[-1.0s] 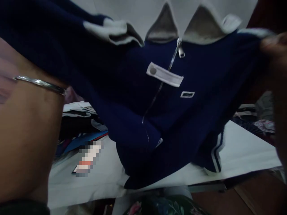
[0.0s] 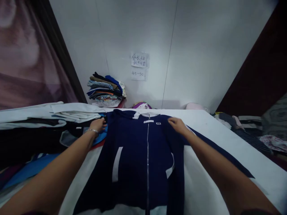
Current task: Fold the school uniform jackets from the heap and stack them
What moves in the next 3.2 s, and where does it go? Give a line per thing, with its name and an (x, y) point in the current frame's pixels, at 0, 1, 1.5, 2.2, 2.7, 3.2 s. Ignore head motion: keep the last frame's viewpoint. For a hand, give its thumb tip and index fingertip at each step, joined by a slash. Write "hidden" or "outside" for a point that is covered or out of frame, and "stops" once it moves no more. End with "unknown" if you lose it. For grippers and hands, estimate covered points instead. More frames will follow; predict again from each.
navy school jacket with white stripes: (144, 161) (152, 173) (149, 172) (149, 160) (149, 147) (148, 149)
left hand: (108, 116)/(108, 119) (96, 189)/(94, 179) (75, 197)/(79, 184) (142, 122)/(143, 118) (145, 117)/(148, 116) (152, 114)/(152, 111)
right hand: (171, 120)/(170, 120) (212, 168)/(210, 160) (212, 186)/(208, 171) (168, 148)/(167, 140) (169, 149)/(167, 141) unknown

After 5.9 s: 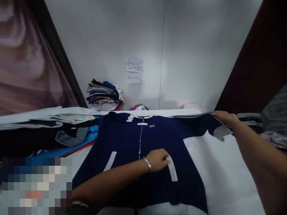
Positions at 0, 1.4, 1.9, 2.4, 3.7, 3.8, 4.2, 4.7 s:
navy school jacket with white stripes: (143, 152) (137, 160) (126, 158) (125, 160) (131, 164) (131, 163) (133, 164) (131, 159)
left hand: (170, 163)/(170, 160) (145, 87)/(144, 87) unknown

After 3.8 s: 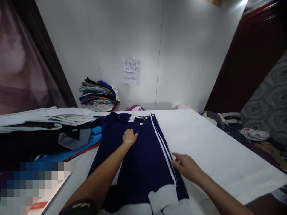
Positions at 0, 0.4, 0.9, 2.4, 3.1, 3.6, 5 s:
navy school jacket with white stripes: (140, 161) (140, 162) (136, 159) (137, 163) (136, 163) (135, 165) (137, 155)
left hand: (137, 134)/(135, 131) (147, 141)/(144, 136) (147, 142)/(144, 136) (174, 214)/(170, 190) outside/(174, 205) outside/(172, 209) (116, 120)/(115, 120)
right hand: (170, 161)/(167, 156) (142, 129)/(144, 123) (148, 125)/(153, 122) (182, 185)/(181, 170) (184, 186)/(179, 174) (157, 178)/(156, 164) unknown

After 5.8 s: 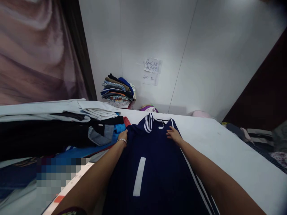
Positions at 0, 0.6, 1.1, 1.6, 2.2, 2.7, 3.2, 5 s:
navy school jacket with white stripes: (155, 170) (151, 164) (154, 167) (157, 173) (173, 168) (180, 175) (180, 185) (169, 174)
left hand: (129, 129)/(133, 131) (128, 130)/(131, 132) (133, 131)/(133, 135) (122, 171)/(119, 168) (181, 176)/(178, 175) (190, 202)/(191, 192) (164, 163)/(165, 167) unknown

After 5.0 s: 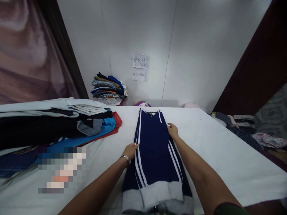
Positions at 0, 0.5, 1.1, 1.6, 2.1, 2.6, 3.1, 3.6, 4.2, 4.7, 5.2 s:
navy school jacket with white stripes: (155, 156) (153, 158) (148, 158) (132, 159) (133, 155) (154, 149) (159, 151) (163, 152) (172, 151) (168, 151) (157, 152)
right hand: (168, 128)/(167, 125) (169, 131)/(171, 130) (166, 155)/(169, 144) (165, 131)/(169, 127) (161, 115)/(161, 116) (206, 141)/(207, 140) (199, 135)/(198, 130) (190, 140)/(190, 135) (163, 152)/(161, 142) (158, 156)/(157, 145) (153, 164)/(151, 152)

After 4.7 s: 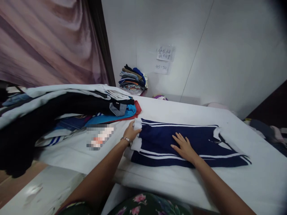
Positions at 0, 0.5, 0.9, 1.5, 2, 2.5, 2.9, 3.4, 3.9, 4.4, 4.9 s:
navy school jacket with white stripes: (182, 143) (171, 142) (175, 143) (176, 145) (172, 144) (170, 144) (165, 142) (163, 142) stops
right hand: (171, 145)/(171, 136) (165, 150)/(165, 140) (151, 148)/(150, 140) (150, 148)/(147, 145) (157, 131)/(156, 126) (162, 129)/(161, 127) (183, 139)/(179, 136) (200, 150)/(198, 140) (189, 150)/(188, 140) (189, 153)/(183, 147) (189, 144)/(184, 138)

